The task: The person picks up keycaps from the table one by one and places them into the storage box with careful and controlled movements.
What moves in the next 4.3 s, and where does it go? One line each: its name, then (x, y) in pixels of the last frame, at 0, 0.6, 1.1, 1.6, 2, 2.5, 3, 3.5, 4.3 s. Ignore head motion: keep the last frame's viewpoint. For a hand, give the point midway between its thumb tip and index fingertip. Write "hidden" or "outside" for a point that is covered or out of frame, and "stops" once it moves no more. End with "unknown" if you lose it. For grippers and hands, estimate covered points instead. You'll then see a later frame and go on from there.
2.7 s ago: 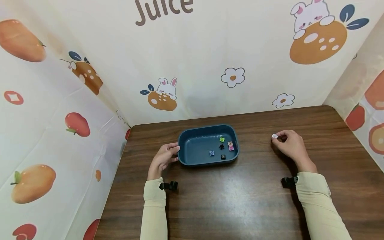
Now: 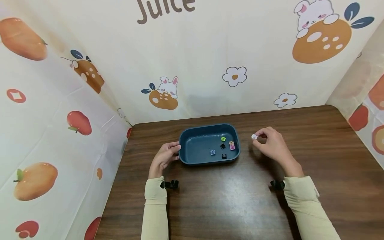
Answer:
white keycap: (254, 137) (252, 135) (249, 135) (245, 135) (241, 135) (238, 136) (233, 138) (231, 138) (228, 141)
right hand: (257, 140) (254, 139) (251, 138) (247, 138) (244, 138) (240, 139) (235, 141) (232, 141) (229, 144)

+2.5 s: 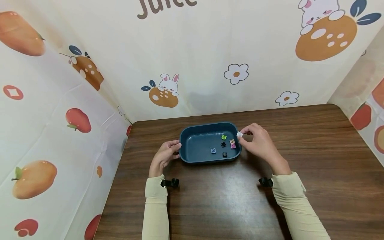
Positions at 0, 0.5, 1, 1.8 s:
white keycap: (239, 135) (234, 137) (232, 136) (229, 140)
right hand: (241, 137) (236, 140) (233, 140) (230, 142)

